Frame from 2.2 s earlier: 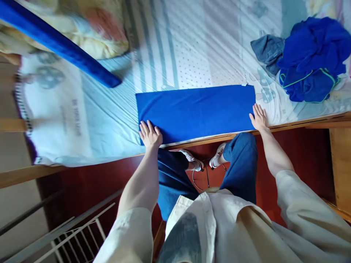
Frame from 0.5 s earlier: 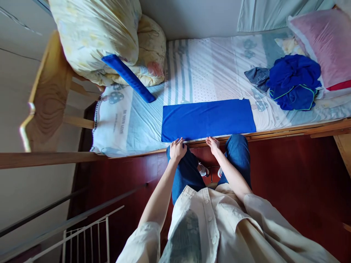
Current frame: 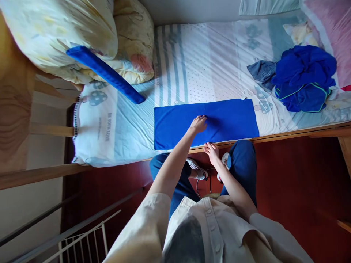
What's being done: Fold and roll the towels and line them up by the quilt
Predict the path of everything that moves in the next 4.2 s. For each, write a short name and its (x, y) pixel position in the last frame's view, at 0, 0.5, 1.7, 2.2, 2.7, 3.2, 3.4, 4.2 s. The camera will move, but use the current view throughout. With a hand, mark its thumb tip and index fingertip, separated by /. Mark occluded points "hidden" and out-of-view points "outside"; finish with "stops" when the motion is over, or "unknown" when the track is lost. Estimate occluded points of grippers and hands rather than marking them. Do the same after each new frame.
blue towel with white tag: (207, 123) (204, 123) (212, 122) (224, 141) (230, 146) (211, 161) (213, 178) (204, 106)
left hand: (205, 123)/(207, 118) (208, 104)/(207, 102) (205, 96)/(204, 90) (196, 90)/(188, 90) (138, 99)/(134, 87) (64, 149)/(58, 120) (75, 196)/(75, 149) (146, 81)/(143, 75)
right hand: (206, 142)/(206, 144) (207, 143)/(206, 144) (214, 148)/(215, 150) (258, 146)/(253, 142) (323, 126)/(319, 108) (314, 133)/(313, 108) (309, 151)/(308, 124) unknown

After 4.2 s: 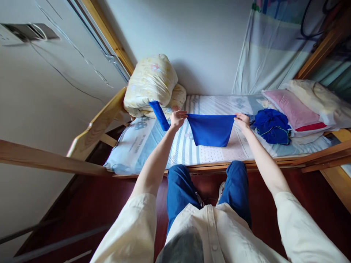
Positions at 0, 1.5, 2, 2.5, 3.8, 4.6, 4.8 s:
blue towel with white tag: (211, 129) (210, 146) stops
left hand: (189, 115)/(187, 113) (195, 160)/(192, 157) (195, 142)/(193, 141) (196, 132)/(194, 132) (198, 132)/(196, 130) (193, 159)/(195, 155) (193, 160)/(194, 156)

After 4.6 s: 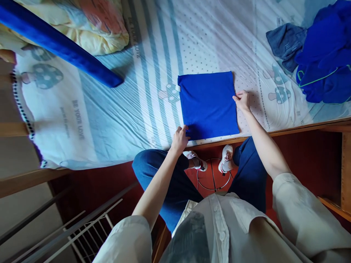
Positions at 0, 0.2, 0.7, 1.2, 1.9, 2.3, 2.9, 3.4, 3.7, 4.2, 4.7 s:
left hand: (187, 136)/(189, 130) (186, 138)/(187, 132) (187, 139)/(187, 133) (198, 117)/(196, 107) (195, 91)/(190, 78) (197, 91)/(189, 78) (192, 138)/(186, 127) (198, 146)/(192, 138) (194, 141)/(188, 135) (191, 140)/(189, 133) (189, 140)/(189, 135)
right hand: (230, 97)/(234, 94) (230, 113)/(235, 107) (232, 134)/(239, 126) (216, 115)/(220, 102) (213, 95)/(214, 82) (214, 86)/(220, 76) (236, 129)/(236, 118) (249, 140)/(246, 134) (247, 140)/(243, 131) (240, 139)/(241, 129) (239, 137)/(236, 130)

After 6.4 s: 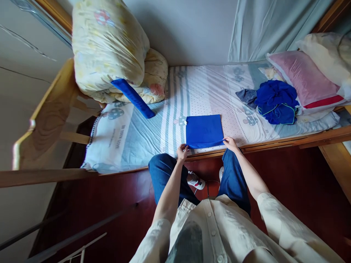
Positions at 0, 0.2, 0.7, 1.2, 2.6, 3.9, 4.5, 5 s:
left hand: (188, 145)/(187, 145) (188, 144)/(186, 144) (186, 146)/(186, 146) (186, 147)/(186, 148) (192, 151)/(193, 145) (186, 154)/(190, 150) (186, 149)/(186, 149) (184, 149)/(185, 150)

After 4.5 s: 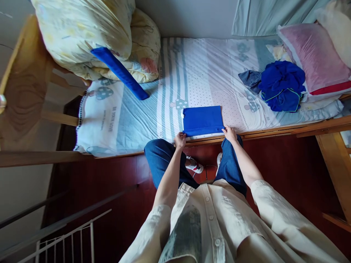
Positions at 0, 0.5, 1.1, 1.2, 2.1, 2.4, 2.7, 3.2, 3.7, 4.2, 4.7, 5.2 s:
left hand: (184, 134)/(184, 134) (182, 134)/(184, 135) (183, 133)/(184, 135) (182, 133)/(184, 134) (190, 135)/(192, 130) (191, 138)/(192, 129) (189, 139)/(192, 128) (188, 137)/(192, 131) (184, 135)/(186, 130) (183, 132)/(183, 131) stops

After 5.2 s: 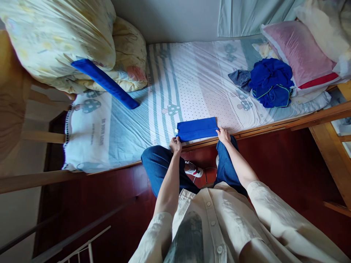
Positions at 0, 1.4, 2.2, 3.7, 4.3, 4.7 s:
left hand: (176, 136)/(178, 138) (177, 138)/(177, 136) (186, 140)/(182, 132) (175, 136)/(177, 137) stops

